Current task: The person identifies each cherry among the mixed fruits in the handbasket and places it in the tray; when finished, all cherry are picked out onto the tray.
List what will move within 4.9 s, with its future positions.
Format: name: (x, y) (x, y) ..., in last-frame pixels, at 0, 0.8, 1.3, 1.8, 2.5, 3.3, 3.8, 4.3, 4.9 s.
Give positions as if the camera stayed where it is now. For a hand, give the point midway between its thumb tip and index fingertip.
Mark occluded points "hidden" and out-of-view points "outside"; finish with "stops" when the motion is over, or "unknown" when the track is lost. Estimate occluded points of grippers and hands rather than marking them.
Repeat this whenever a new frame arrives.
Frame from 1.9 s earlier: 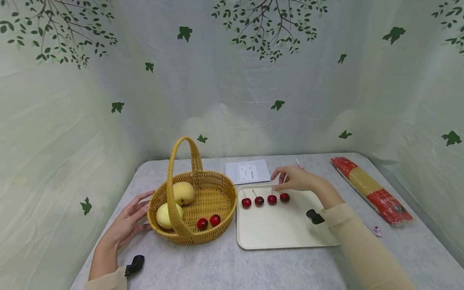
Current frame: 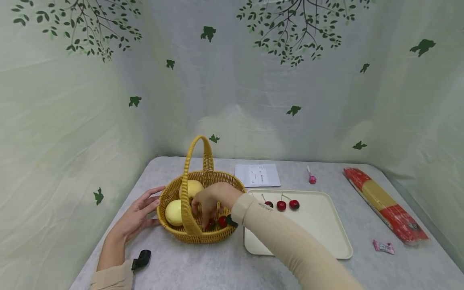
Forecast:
red cherry with stem: (210, 225) (209, 214) (208, 207) (220, 197) (243, 186) (273, 183) (292, 187) (307, 196) (309, 203)
right hand: (194, 222) (198, 217) (201, 207) (210, 194) (231, 182) (262, 178) (282, 182) (298, 193) (299, 201)

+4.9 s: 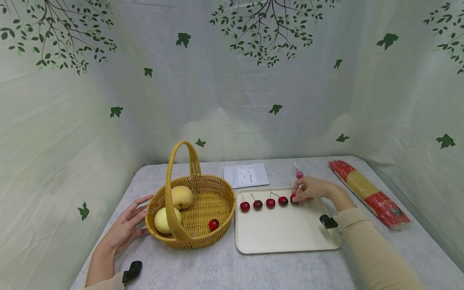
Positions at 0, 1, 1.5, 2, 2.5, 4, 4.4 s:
red cherry with stem: (214, 225) (214, 225) (214, 225) (214, 225) (214, 225) (202, 230) (200, 229)
right hand: (286, 198) (286, 196) (280, 185) (238, 183) (200, 200) (193, 228) (193, 227)

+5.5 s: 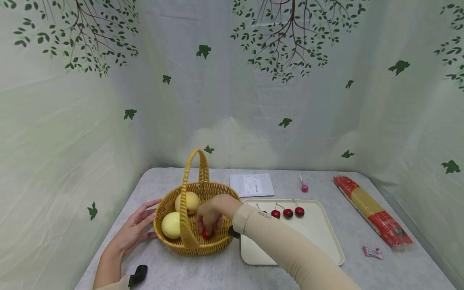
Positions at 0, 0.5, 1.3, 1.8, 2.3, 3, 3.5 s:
red cherry with stem: (206, 234) hidden hidden (228, 201) (254, 189) (293, 192) (309, 205)
right hand: (200, 233) (203, 229) (208, 217) (222, 203) (245, 191) (285, 190) (300, 203)

